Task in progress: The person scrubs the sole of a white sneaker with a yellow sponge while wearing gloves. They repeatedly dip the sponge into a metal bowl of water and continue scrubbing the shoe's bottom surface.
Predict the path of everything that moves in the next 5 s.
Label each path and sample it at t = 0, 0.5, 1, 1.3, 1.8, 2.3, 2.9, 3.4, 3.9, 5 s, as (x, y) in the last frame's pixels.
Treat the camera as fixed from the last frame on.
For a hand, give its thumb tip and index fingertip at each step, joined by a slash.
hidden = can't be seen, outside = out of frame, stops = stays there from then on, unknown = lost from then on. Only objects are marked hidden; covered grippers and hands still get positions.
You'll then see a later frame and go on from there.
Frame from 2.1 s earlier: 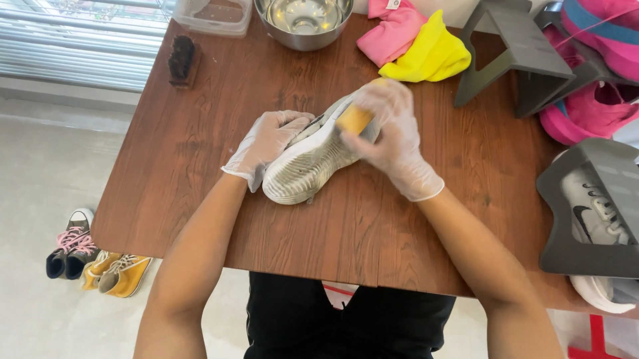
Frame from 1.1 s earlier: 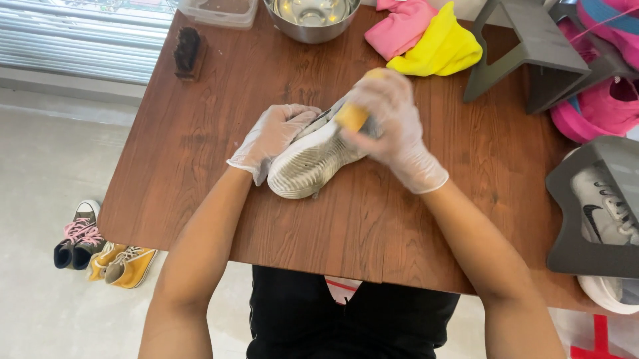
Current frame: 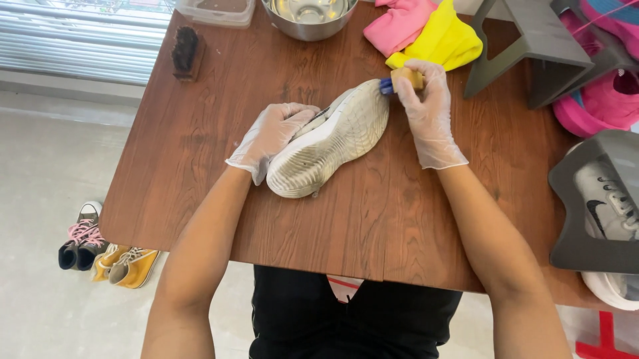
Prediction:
white sneaker: (330, 140) (315, 138) (319, 136) (314, 136) (317, 134) (318, 133) (318, 134) (307, 132) (317, 136) (312, 137)
yellow scrub brush with blue bristles: (402, 81) (329, 144) (389, 87) (330, 147) (370, 108) (382, 90) (373, 88) (322, 133) (371, 78) (343, 112)
left hand: (316, 114)/(320, 114) (311, 116)/(314, 116) (304, 107)/(313, 112) (312, 114)/(314, 114) (300, 105)/(308, 110) stops
right hand: (395, 80)/(407, 65) (309, 177)/(317, 150) (380, 91)/(390, 74) (312, 178)/(317, 152) (355, 118)/(368, 96) (369, 97)/(379, 76) (360, 99)/(369, 74) (307, 165)/(312, 134) (362, 84)/(367, 63) (328, 133)/(329, 109)

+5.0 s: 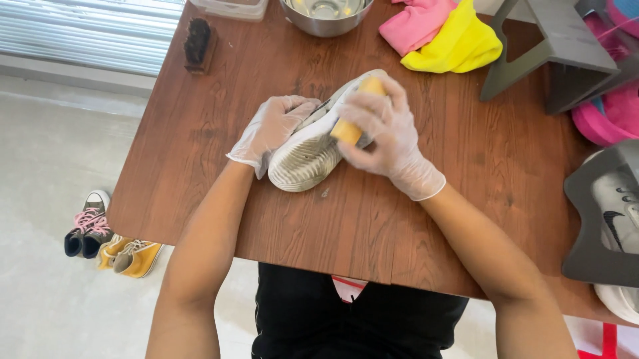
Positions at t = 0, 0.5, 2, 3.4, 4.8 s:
yellow scrub brush with blue bristles: (357, 111) (392, 76) (393, 77) (390, 86) (383, 81)
right hand: (342, 132)/(344, 107) (384, 77)/(387, 57) (381, 82)/(401, 80) (371, 95)/(392, 95) (368, 94)/(390, 88)

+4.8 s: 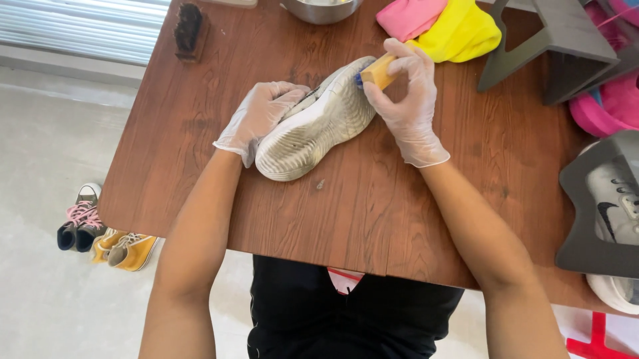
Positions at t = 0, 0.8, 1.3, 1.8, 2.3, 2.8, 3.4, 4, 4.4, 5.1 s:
yellow scrub brush with blue bristles: (379, 71) (368, 78) (385, 65) (391, 60) (397, 59) (395, 57) (399, 59) (392, 57) (336, 107) (343, 120)
right hand: (365, 84)/(387, 78) (353, 90)/(375, 77) (370, 72)/(392, 66) (379, 65)/(399, 57) (379, 65)/(403, 55) (375, 65)/(393, 49) (389, 60)/(399, 37) (382, 61)/(395, 33) (316, 143)/(325, 100) (327, 148)/(327, 128)

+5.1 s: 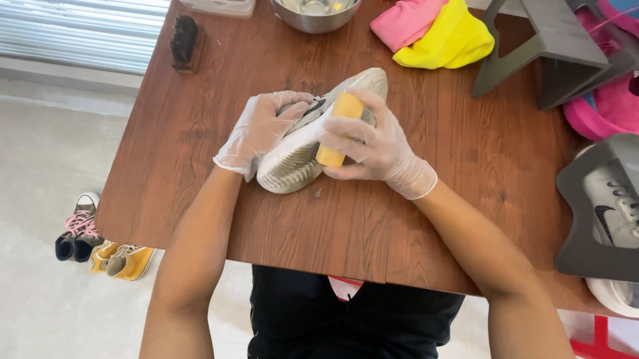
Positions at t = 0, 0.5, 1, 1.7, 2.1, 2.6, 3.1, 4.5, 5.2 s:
white sneaker: (315, 134) (317, 130) (322, 133) (322, 132) (322, 130) (318, 131) (314, 133) (314, 129) (299, 129)
yellow scrub brush with blue bristles: (338, 130) (360, 95) (392, 66) (394, 68) (395, 69) (364, 91) (344, 110) (374, 84) (359, 97)
left hand: (305, 109)/(311, 101) (302, 103)/(310, 102) (302, 103)/(313, 104) (303, 103)/(314, 104) (303, 102)/(311, 103) (301, 102)/(310, 106) (301, 103)/(310, 106) (298, 101)/(309, 108) (287, 99)/(294, 108)
right hand: (323, 158)/(323, 138) (338, 124)/(346, 97) (384, 63)/(390, 43) (396, 57)/(393, 52) (389, 59)/(389, 51) (354, 99)/(362, 76) (322, 135)/(331, 108) (365, 92)/(371, 68) (348, 109)/(354, 92)

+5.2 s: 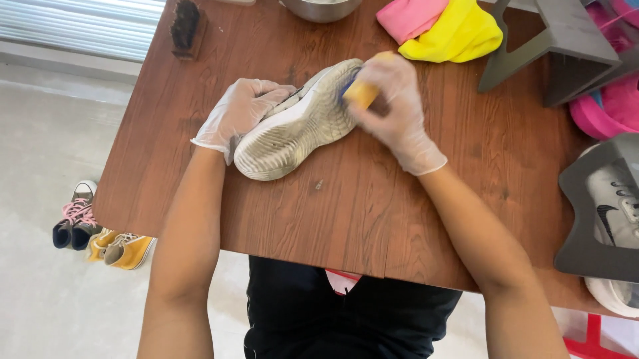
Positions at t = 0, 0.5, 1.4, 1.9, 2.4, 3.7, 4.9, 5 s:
yellow scrub brush with blue bristles: (364, 88) (348, 109) (365, 86) (339, 108) (335, 113) (374, 73) (382, 59) (378, 62)
left hand: (290, 88)/(297, 98) (285, 95)/(288, 97) (279, 85)/(287, 89) (285, 91)/(287, 90) (288, 92)/(289, 91) (284, 84)/(291, 90) (285, 83)/(295, 86) (285, 84)/(295, 86)
right hand: (352, 100)/(359, 82) (331, 144)/(339, 117) (348, 108)/(374, 112) (321, 135)/(351, 132) (318, 141)/(348, 136) (360, 89)/(382, 99) (366, 72)/(385, 84) (367, 74)/(384, 84)

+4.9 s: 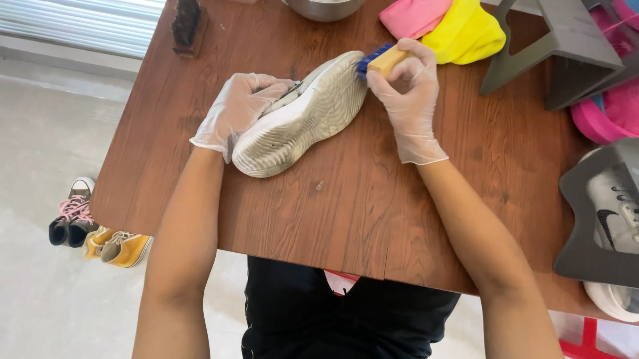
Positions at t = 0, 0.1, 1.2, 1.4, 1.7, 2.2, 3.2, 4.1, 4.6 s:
white sneaker: (302, 115) (300, 116) (302, 118) (304, 116) (309, 118) (313, 119) (309, 120) (315, 120) (314, 123)
yellow scrub brush with blue bristles: (384, 62) (380, 64) (359, 77) (350, 81) (375, 64) (385, 57) (360, 78) (397, 60) (375, 67)
left hand: (287, 84)/(296, 88) (287, 85)/(296, 87) (291, 84)/(301, 90) (292, 83)/(301, 90) (298, 84)/(306, 93) (301, 87)/(310, 95) (301, 88)/(308, 100) (305, 87)/(313, 103) (309, 88)/(315, 104)
right hand: (368, 75)/(387, 87) (369, 76)/(386, 87) (342, 101)/(367, 108) (335, 109)/(361, 112) (358, 84)/(381, 95) (363, 77)/(387, 91) (344, 102)/(370, 109) (383, 70)/(403, 85) (357, 88)/(382, 98)

